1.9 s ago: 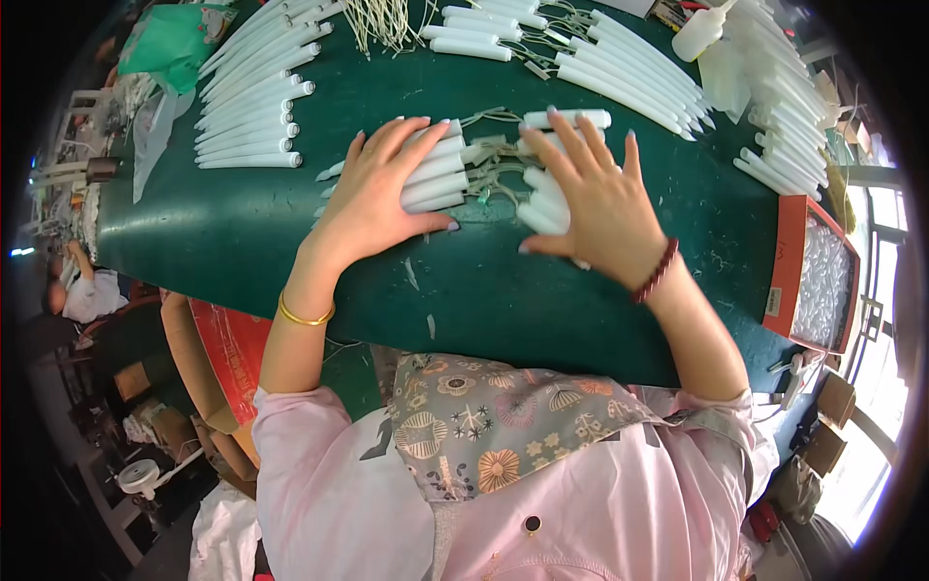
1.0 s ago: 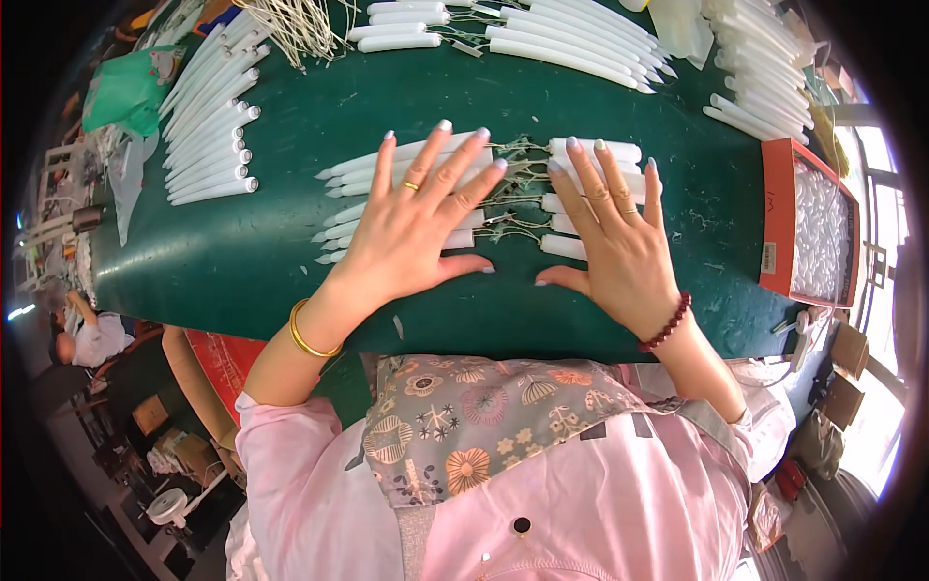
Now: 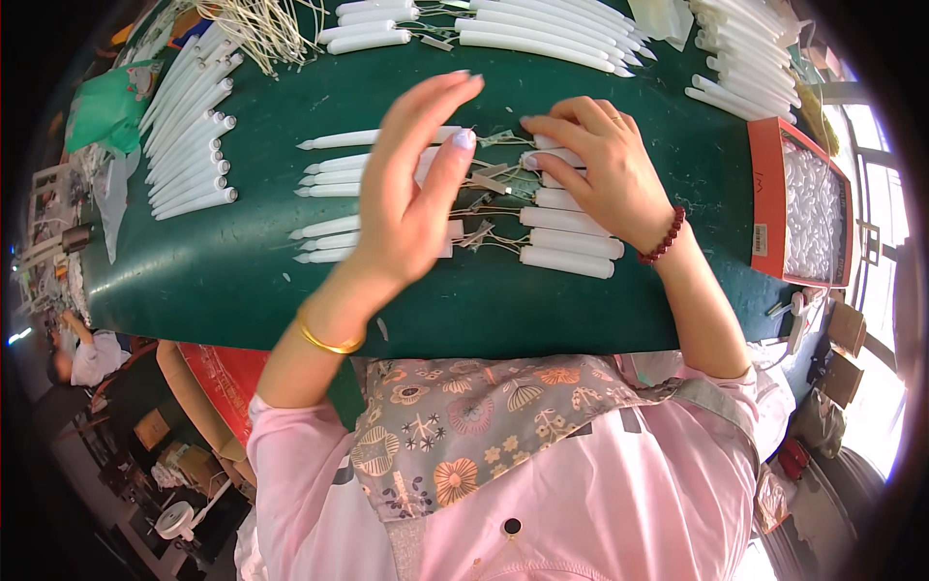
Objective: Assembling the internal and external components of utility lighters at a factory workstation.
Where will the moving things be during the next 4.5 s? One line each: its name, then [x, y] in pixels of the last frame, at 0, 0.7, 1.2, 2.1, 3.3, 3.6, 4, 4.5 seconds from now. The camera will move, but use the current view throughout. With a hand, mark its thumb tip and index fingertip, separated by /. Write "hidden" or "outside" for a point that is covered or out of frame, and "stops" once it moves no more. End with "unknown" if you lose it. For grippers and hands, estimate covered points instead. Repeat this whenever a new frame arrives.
glue bottle with yellow label: hidden hidden outside [574, 39] [565, 62] [557, 71] [552, 81] [547, 88]
left hand: [466, 140]/[473, 87] [599, 168]/[577, 97] [570, 275]/[635, 161] [578, 72]/outside [573, 326]/[586, 308] stops
right hand: [548, 158]/[538, 129] [678, 134]/[640, 96] outside [645, 44]/[587, 56] [557, 26]/[539, 39] [541, 36]/[526, 48] [535, 52]/[525, 62] [533, 61]/[518, 63]

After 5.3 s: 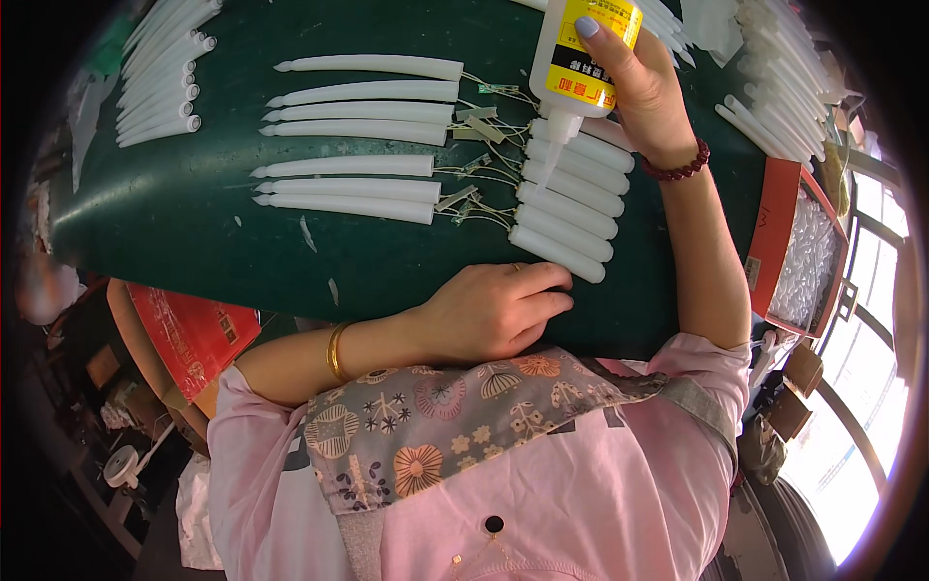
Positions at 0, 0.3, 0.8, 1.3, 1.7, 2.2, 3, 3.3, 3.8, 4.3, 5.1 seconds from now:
glue bottle with yellow label: [584, 57] [583, 56] [579, 32] [589, 16] [587, 2] outside outside outside outside [662, 53] [690, 66]
right hand: [622, 56]/[567, 20] [575, 25]/[556, 19] outside/[558, 1] outside outside outside outside outside outside [699, 33]/[662, 27] [700, 45]/[654, 42]

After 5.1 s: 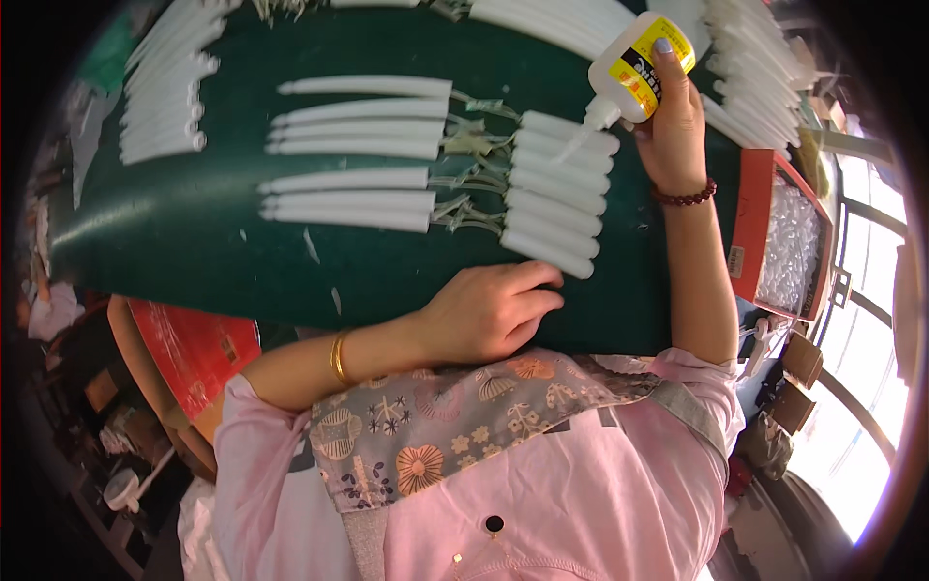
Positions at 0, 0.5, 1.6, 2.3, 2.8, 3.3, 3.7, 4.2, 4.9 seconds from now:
glue bottle with yellow label: [639, 68] outside hidden hidden hidden hidden outside outside hidden
white two-part LED candle: [408, 221] [408, 221] [421, 223] [407, 255] [406, 251] [368, 264] [350, 258] [402, 281] [418, 289]
left hand: [537, 318]/[549, 306] [523, 306]/[546, 302] [420, 243]/[423, 214] [442, 258]/[429, 247] [427, 263]/[432, 232] [444, 288]/[441, 258] [447, 296]/[439, 267] [407, 292]/[406, 265] [437, 313]/[409, 280]
right hand: [664, 49]/[622, 52] outside [529, 255]/[526, 234] [496, 271]/[486, 228] [475, 280]/[472, 261] [496, 265]/[501, 277] [485, 273]/[491, 286] [459, 284]/[462, 292] [443, 302]/[453, 282]

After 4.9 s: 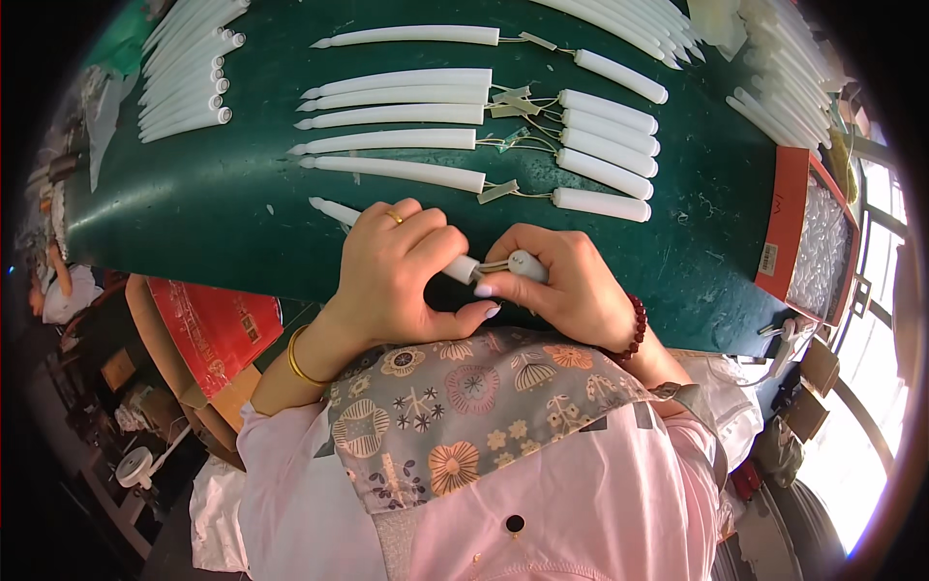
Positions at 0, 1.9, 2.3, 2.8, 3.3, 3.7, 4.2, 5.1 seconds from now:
white two-part LED candle: [459, 267] [460, 225] [458, 224] [464, 239] [462, 265] [467, 264] [470, 287] [470, 287]
white two-part LED candle: [462, 179] [462, 179] [462, 179] [462, 179] [462, 179] [462, 179] [462, 179] [480, 208]
left hand: [477, 294]/[450, 257] [466, 241]/[464, 206] [464, 242]/[463, 207] [455, 252]/[468, 213] [464, 288]/[466, 244] [456, 283]/[469, 245] [474, 309]/[476, 273] [485, 228]/[494, 192]
right hand: [485, 282]/[494, 262] [509, 257]/[500, 221] [507, 259]/[503, 221] [526, 278]/[499, 233] [515, 292]/[522, 266] [510, 285]/[524, 260] [512, 319]/[520, 287] [525, 246]/[540, 195]

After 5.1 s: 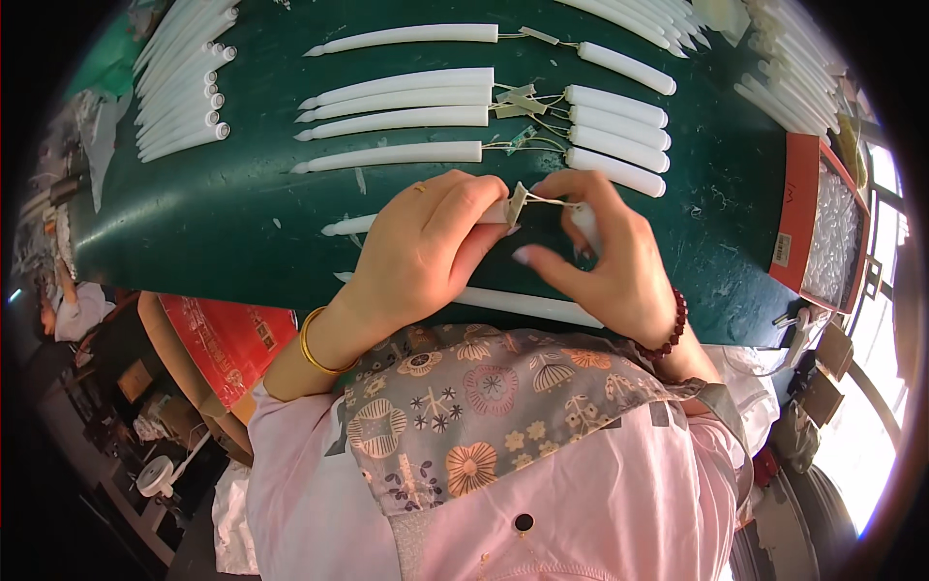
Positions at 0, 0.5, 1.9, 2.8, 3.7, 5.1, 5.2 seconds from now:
white two-part LED candle: [491, 212] [483, 205] [474, 220] [497, 269] [481, 269] stops
white two-part LED candle: [459, 151] [459, 151] [459, 151] [459, 151] [465, 161] [491, 246] [498, 243]
left hand: [496, 232]/[504, 197] [479, 217]/[498, 168] [464, 233]/[480, 202] [487, 282]/[499, 246] [485, 182]/[479, 149] [482, 253]/[506, 221] [488, 254]/[508, 220]
right hand: [538, 249]/[551, 196] [556, 225]/[562, 221] [537, 257]/[516, 218] [533, 289]/[535, 258] [603, 209]/[600, 174] [541, 268]/[543, 255] [542, 272]/[543, 257]

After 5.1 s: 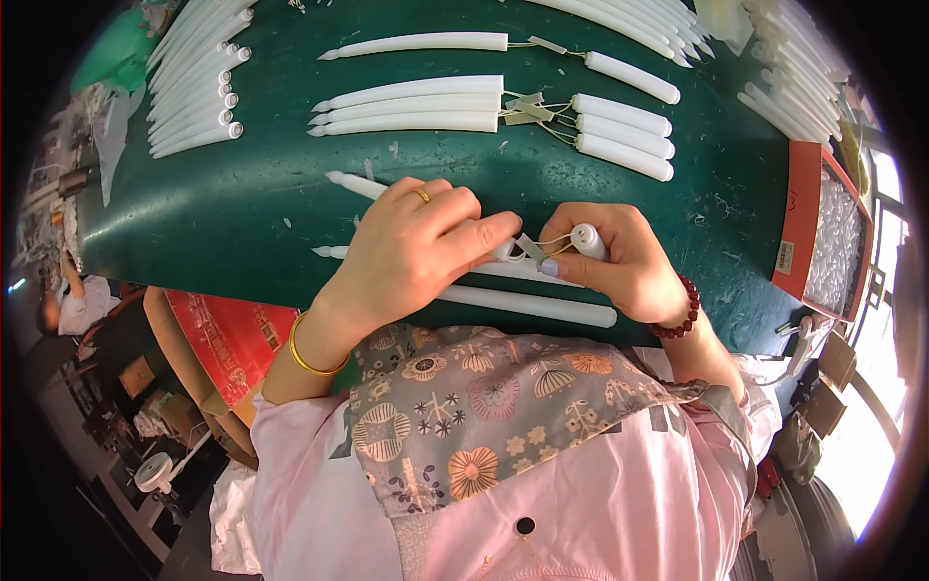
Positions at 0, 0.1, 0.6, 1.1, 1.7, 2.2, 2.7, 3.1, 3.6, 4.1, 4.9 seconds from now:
white two-part LED candle: [499, 247] [506, 245] [504, 248] [495, 242] [487, 218] [492, 202] [499, 256] [504, 257] [479, 282] [484, 265] [478, 315]
left hand: [490, 255]/[514, 224] [495, 256]/[516, 223] [498, 255]/[517, 219] [502, 274]/[500, 229] [504, 246]/[489, 207] [492, 225]/[490, 194] [490, 265]/[505, 231] [477, 264]/[509, 229] [492, 301]/[501, 270] [497, 280]/[516, 250] [500, 190]/[500, 149]
right hand: [547, 270]/[550, 258] [549, 274]/[549, 260] [548, 275]/[549, 262] [518, 265]/[524, 242] [534, 254]/[523, 194] [557, 244]/[518, 197] [567, 285]/[539, 232] [563, 284]/[540, 248] [531, 312]/[549, 293] [534, 295]/[549, 260] [625, 173]/[622, 144]

